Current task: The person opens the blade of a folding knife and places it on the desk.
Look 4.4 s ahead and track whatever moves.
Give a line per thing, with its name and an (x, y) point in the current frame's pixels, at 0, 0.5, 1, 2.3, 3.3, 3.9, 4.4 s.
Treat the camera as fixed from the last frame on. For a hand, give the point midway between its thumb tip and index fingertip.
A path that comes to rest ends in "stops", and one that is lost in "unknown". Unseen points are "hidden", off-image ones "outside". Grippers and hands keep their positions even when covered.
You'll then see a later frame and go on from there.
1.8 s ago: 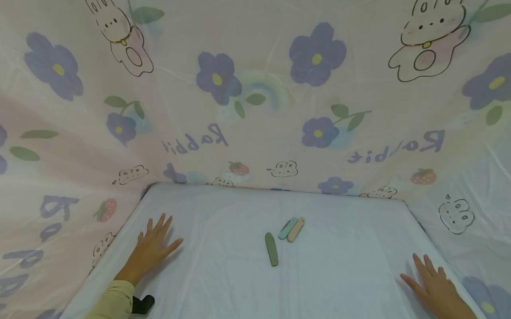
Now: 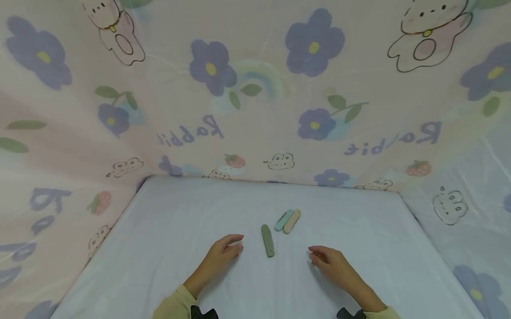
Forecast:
olive green folding knife: (267, 240) (267, 240) (267, 240) (271, 241) (275, 230) (279, 233) (276, 235)
left hand: (244, 244) (253, 244) (257, 239) (273, 241) (276, 232) stops
right hand: (312, 256) (294, 253) (281, 248) (276, 246) (281, 229) (287, 229) (283, 236)

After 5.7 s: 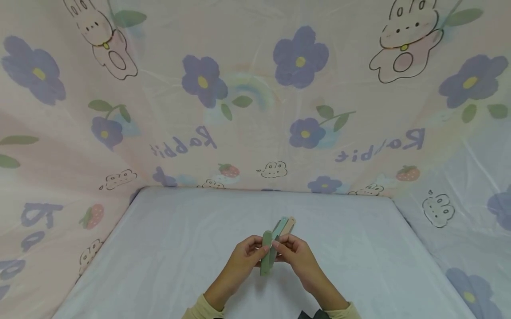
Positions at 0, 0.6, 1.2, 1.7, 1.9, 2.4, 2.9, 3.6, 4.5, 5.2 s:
olive green folding knife: (267, 253) (261, 253) (259, 253) (259, 252) (259, 250) (260, 247) (261, 245) (263, 240) (261, 239) (254, 232)
left hand: (271, 247) (264, 242) (258, 238) (255, 239) (253, 238) (250, 237) (249, 238) (249, 238) (245, 239) (238, 234)
right hand: (275, 245) (280, 246) (286, 247) (289, 246) (290, 246) (293, 246) (297, 246) (300, 244) (296, 243) (285, 234)

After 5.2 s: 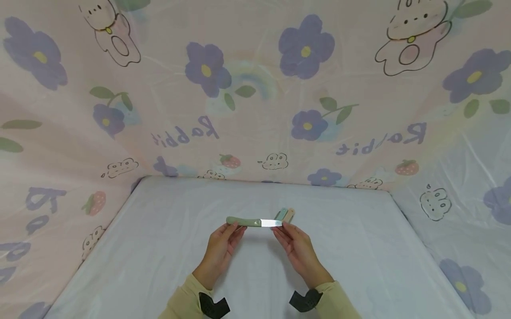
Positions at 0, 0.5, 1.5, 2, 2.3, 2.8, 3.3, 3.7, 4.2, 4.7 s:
olive green folding knife: (255, 222) (247, 217) (239, 212) (238, 213) (240, 212) stops
left hand: (239, 225) (229, 218) (221, 213) (222, 213) (223, 213) (222, 211) (221, 211) (222, 211) (240, 203) (267, 201)
right hand: (285, 225) (275, 219) (261, 217) (261, 216) (262, 216) (261, 215) (264, 216) (263, 215) (270, 209) (311, 201)

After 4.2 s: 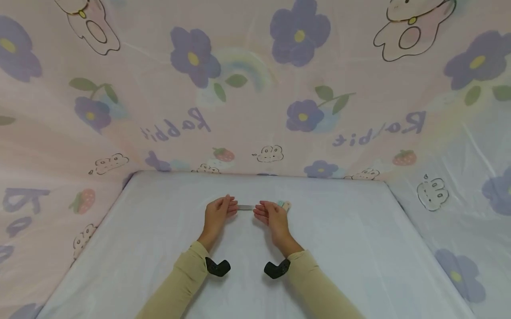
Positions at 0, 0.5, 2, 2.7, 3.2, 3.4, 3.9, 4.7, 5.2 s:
peach pink folding knife: (287, 207) (287, 207) (283, 213) (284, 212) (285, 213) (285, 213) (284, 216) (274, 232) (269, 242)
left hand: (234, 198) (262, 196) (281, 221) (284, 221) (286, 219) (286, 216) (287, 209) (277, 214) (271, 222)
right hand: (265, 203) (306, 195) (294, 216) (291, 216) (291, 217) (291, 215) (289, 213) (282, 222) (276, 239)

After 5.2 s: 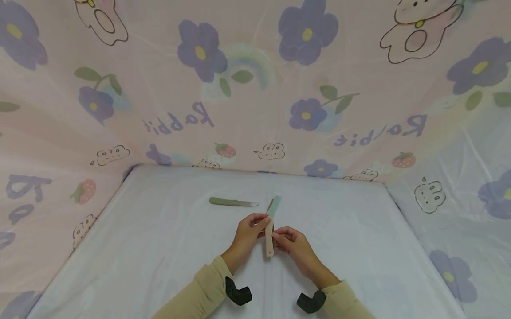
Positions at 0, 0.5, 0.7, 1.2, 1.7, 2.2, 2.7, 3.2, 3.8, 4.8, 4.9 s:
peach pink folding knife: (269, 238) (263, 244) (264, 245) (267, 246) (266, 246) (266, 251) stops
left hand: (272, 219) (272, 225) (273, 225) (273, 230) (272, 234) (271, 241) (271, 242) (270, 241) (271, 243) (268, 240) (268, 240)
right hand: (276, 236) (271, 245) (271, 245) (274, 245) (274, 244) (273, 250) (273, 251) (276, 251) (275, 246) stops

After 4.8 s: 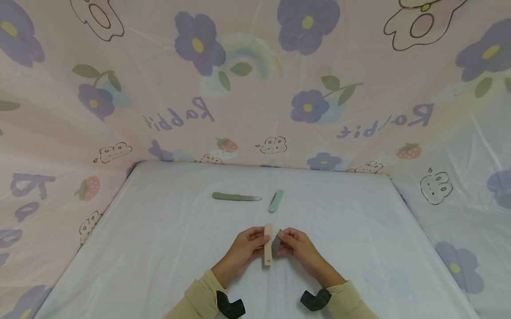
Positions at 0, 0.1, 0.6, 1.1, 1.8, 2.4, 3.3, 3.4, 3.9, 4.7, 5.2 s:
peach pink folding knife: (269, 246) (269, 246) (270, 246) (266, 247) (263, 246) (261, 244) (260, 237) (260, 237) (258, 234) (257, 229) (258, 225)
left hand: (271, 235) (270, 235) (269, 235) (266, 235) (259, 232) (254, 229) (248, 226) (248, 226) (245, 225) (242, 222) (241, 220)

